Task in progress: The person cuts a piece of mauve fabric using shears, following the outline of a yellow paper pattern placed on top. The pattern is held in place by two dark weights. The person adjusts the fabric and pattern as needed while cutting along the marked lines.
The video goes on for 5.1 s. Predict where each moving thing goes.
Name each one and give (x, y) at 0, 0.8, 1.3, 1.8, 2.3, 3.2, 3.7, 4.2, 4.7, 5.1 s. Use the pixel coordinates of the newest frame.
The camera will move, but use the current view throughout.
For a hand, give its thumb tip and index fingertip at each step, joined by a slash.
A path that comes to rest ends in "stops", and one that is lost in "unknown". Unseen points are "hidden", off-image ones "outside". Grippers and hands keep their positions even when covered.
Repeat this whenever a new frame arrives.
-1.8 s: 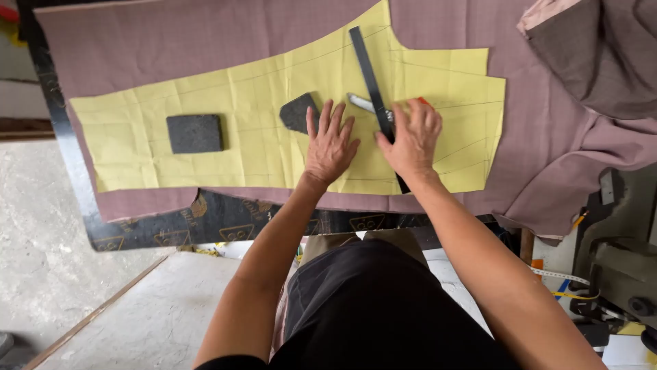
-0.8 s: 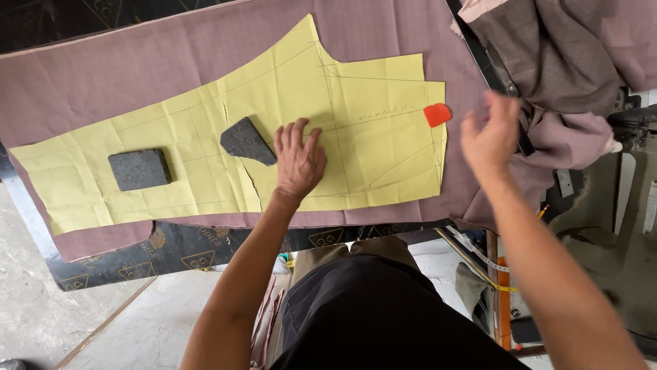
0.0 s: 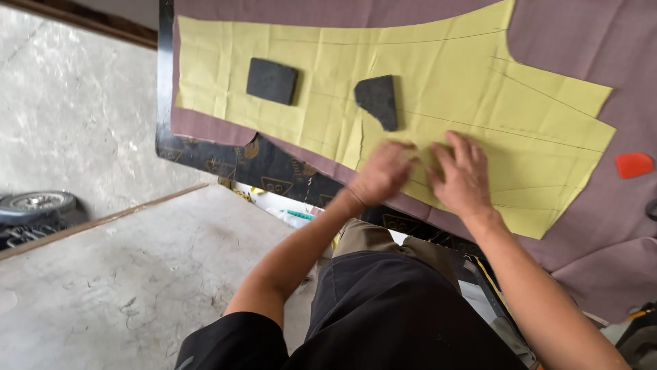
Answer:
metal shears: outside outside outside outside outside outside outside outside (653, 183) (533, 259)
left hand: (411, 166)/(416, 163) (350, 162)/(352, 149) (411, 155)/(417, 139) (514, 164)/(529, 153) (405, 139)/(393, 84) (529, 155)/(544, 140) (541, 163)/(556, 136) (545, 167)/(556, 137) (547, 189)/(555, 135) (522, 182)/(541, 162)
right hand: (428, 166)/(431, 146) (365, 172)/(360, 163) (487, 196)/(501, 179) (535, 201)/(555, 181) (518, 186)/(529, 163) (515, 185)/(527, 167) outside outside (638, 216)/(649, 208) (517, 275)/(521, 290)

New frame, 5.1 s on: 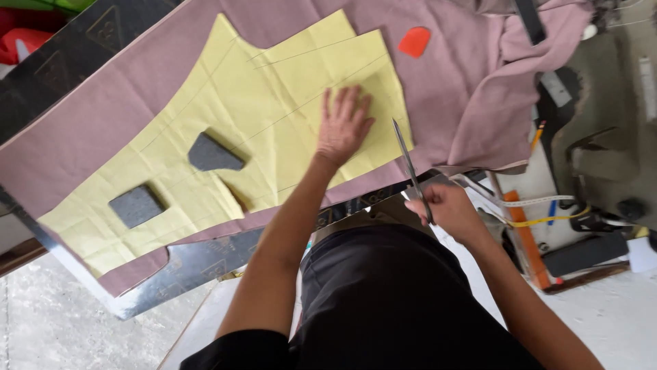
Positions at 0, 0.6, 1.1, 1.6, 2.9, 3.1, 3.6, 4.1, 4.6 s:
metal shears: (414, 180) (424, 233) (409, 219) (356, 211) (437, 231) (438, 227) (429, 202) (428, 201) (425, 188)
left hand: (375, 120)/(371, 96) (406, 150)/(387, 112) (259, 196)/(243, 187) (242, 233)/(235, 220) (406, 134)/(398, 90) stops
right hand: (407, 205)/(421, 213) (422, 263)/(427, 271) (405, 247)/(411, 253) (363, 238)/(381, 242) (435, 260)/(448, 268) (433, 255)/(456, 262) (416, 229)/(427, 233) (414, 227)/(435, 239) (411, 211)/(416, 203)

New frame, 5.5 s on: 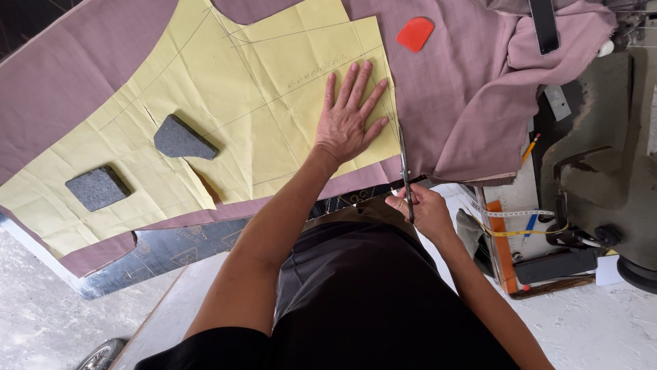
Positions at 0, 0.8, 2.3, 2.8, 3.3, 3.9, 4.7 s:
metal shears: (406, 173) (403, 160) (406, 119) (403, 120) (397, 106) (391, 81) (390, 61)
left hand: (389, 120)/(387, 78) (386, 95)/(387, 56) (380, 90)/(374, 54) (370, 68)/(371, 40) (369, 66)/(372, 34) stops
right hand: (388, 199)/(399, 204) (383, 185)/(394, 191) (390, 147)/(399, 146) (383, 145)/(395, 147) (378, 129)/(392, 132) (371, 109)/(386, 116) (369, 90)/(384, 96)

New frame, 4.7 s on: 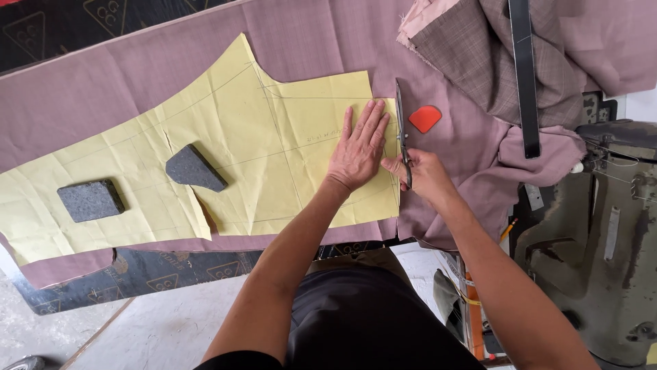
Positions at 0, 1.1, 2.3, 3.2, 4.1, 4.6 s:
metal shears: (402, 139) (410, 170) (405, 216) (401, 208) (351, 194) (353, 189)
yellow paper pattern: (226, 164) (226, 164) (213, 174) (224, 170) (224, 170) (214, 170)
left hand: (383, 140)/(389, 113) (359, 130)/(348, 74) (316, 134)/(331, 125) (278, 169)/(257, 159) (221, 239)/(205, 241) (291, 103)/(294, 75)
right hand: (381, 160)/(392, 165) (401, 193)/(404, 203) (410, 245)/(420, 244) (405, 234)/(414, 236) (351, 221)/(365, 215) (351, 220)/(369, 209)

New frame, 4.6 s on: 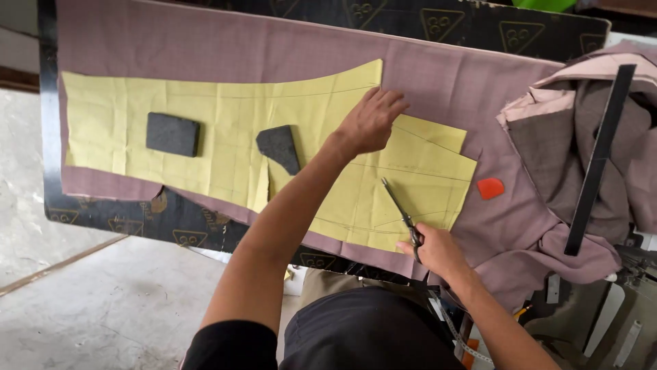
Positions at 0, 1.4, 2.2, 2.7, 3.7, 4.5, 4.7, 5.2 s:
metal shears: (409, 221) (417, 238) (497, 262) (483, 226) (486, 167) (512, 152) stops
left hand: (387, 128)/(406, 108) (373, 167)/(377, 161) (405, 165)/(383, 140) (421, 169)/(388, 135) (421, 169)/(391, 133) (422, 169)/(387, 136) stops
right hand: (397, 247)/(415, 244) (401, 241)/(414, 236) (498, 297)/(516, 295) (473, 248)/(473, 250) (476, 179)/(469, 189) (527, 182)/(520, 167) (532, 180)/(520, 165) (531, 181)/(536, 167)

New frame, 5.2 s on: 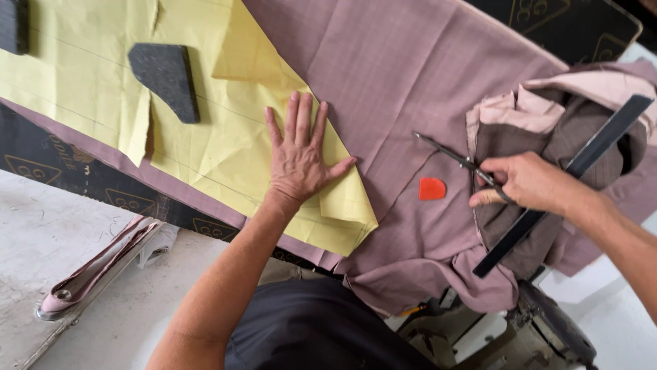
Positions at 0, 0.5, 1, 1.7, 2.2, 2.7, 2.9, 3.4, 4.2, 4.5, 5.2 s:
metal shears: (467, 163) (449, 152) (435, 143) (411, 131) (400, 119) (380, 109) (374, 112) (356, 108) (328, 84) (320, 81) (318, 35)
yellow paper pattern: (187, 95) (187, 95) (187, 95) (187, 95) (173, 82) (146, 70) (114, 54) stops
left hand: (358, 159)/(325, 101) (361, 159)/(328, 102) (360, 159)/(328, 100) (358, 158)/(328, 98) (303, 91)/(306, 93) (316, 101)/(315, 68) (315, 102)/(310, 62) (315, 101)/(310, 57) (314, 101)/(310, 61) (312, 104)/(310, 63) (307, 109)/(308, 60)
right hand: (471, 206)/(482, 188) (448, 195)/(484, 182) (434, 185)/(445, 174) (412, 175)/(429, 167) (397, 163)/(415, 156) (372, 155)/(385, 140) (365, 159)/(380, 151) (340, 146)/(353, 146) (297, 112)/(313, 121) (293, 99)/(300, 122) (282, 34)/(295, 83)

